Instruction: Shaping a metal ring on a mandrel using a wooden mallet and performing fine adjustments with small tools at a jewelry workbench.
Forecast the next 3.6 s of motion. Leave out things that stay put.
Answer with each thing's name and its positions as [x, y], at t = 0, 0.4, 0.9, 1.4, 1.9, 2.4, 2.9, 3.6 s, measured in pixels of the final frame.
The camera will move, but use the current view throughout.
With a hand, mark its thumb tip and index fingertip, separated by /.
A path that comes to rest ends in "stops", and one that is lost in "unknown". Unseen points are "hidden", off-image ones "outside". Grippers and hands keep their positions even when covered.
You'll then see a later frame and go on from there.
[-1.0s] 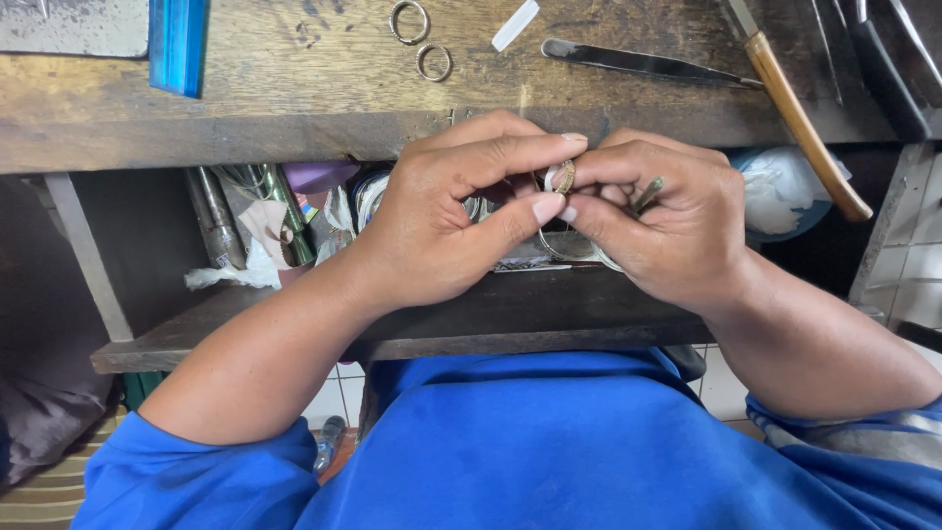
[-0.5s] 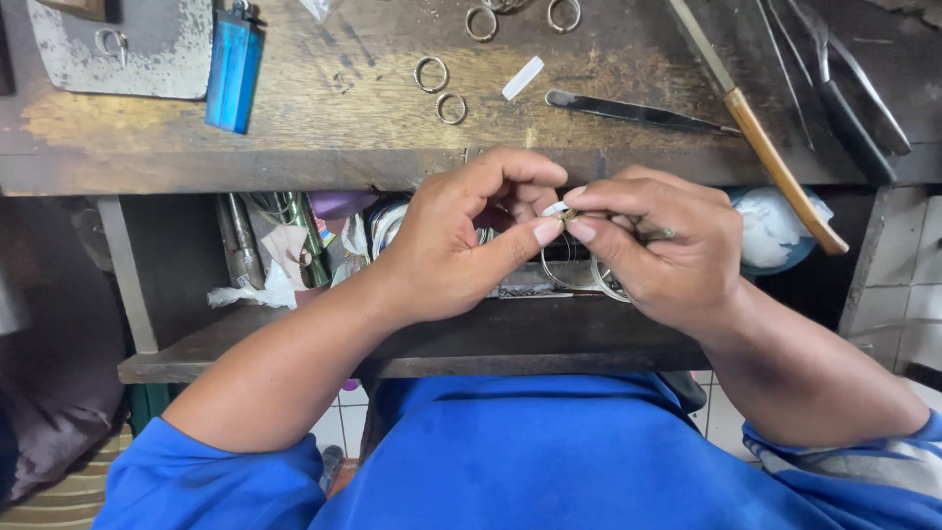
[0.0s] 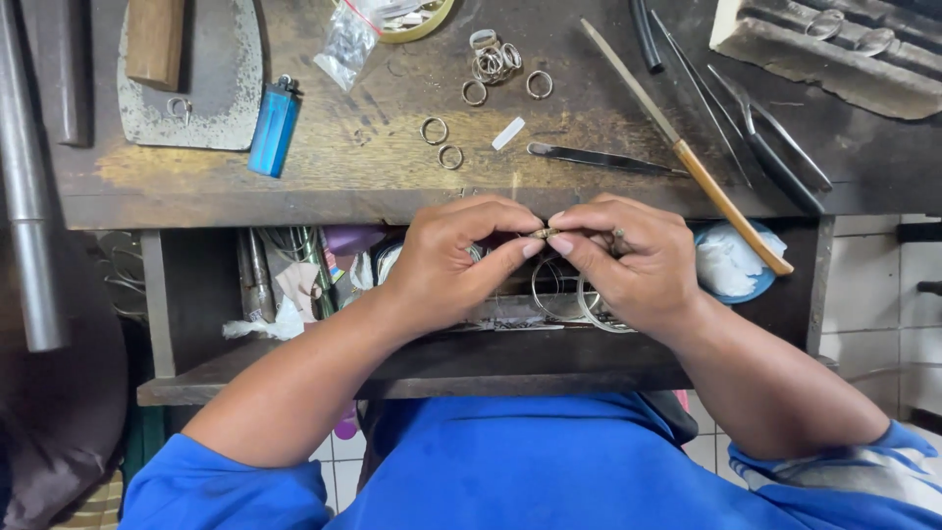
metal ring with white insert: [543, 233] [543, 231] [543, 227] [538, 230] [540, 228] [433, 135] [415, 121] [425, 128]
thin metal hand tool: [614, 241] [612, 238] [618, 252] [613, 258] [613, 256] [619, 228] [609, 223] [608, 226]
left hand: [538, 243]/[538, 229] [538, 240]/[538, 226] [539, 243]/[539, 210] [536, 240]/[540, 208] [535, 237]/[538, 205] [449, 151]/[435, 146] [430, 127]/[411, 88] [439, 132]/[417, 91]
right hand: [553, 236]/[553, 224] [553, 234]/[554, 219] [553, 230]/[559, 224] [549, 232]/[555, 222] [548, 234]/[556, 222] [553, 251]/[547, 236] [556, 248]/[542, 243] [559, 249]/[544, 246]

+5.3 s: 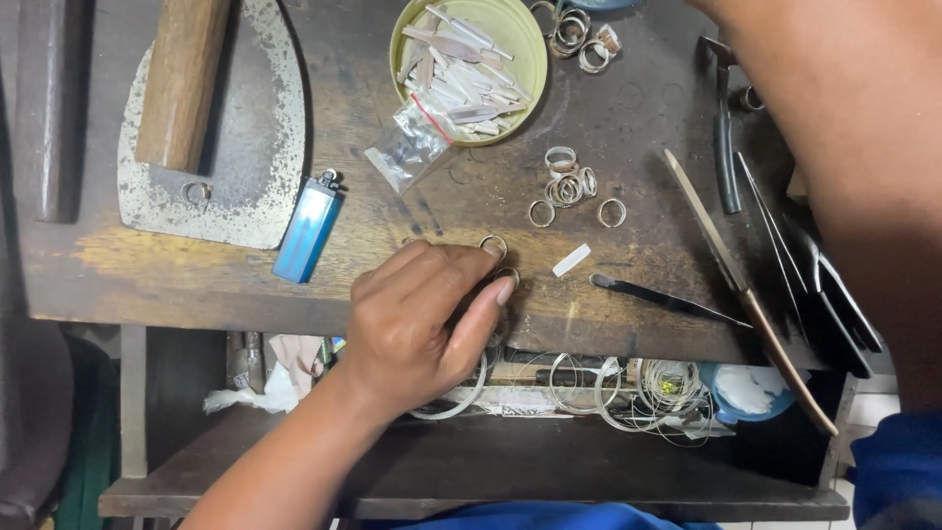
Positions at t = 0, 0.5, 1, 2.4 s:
left hand: [507, 281]/[499, 261] [513, 286]/[501, 272] [497, 283]/[451, 339] [220, 184]/[184, 202]

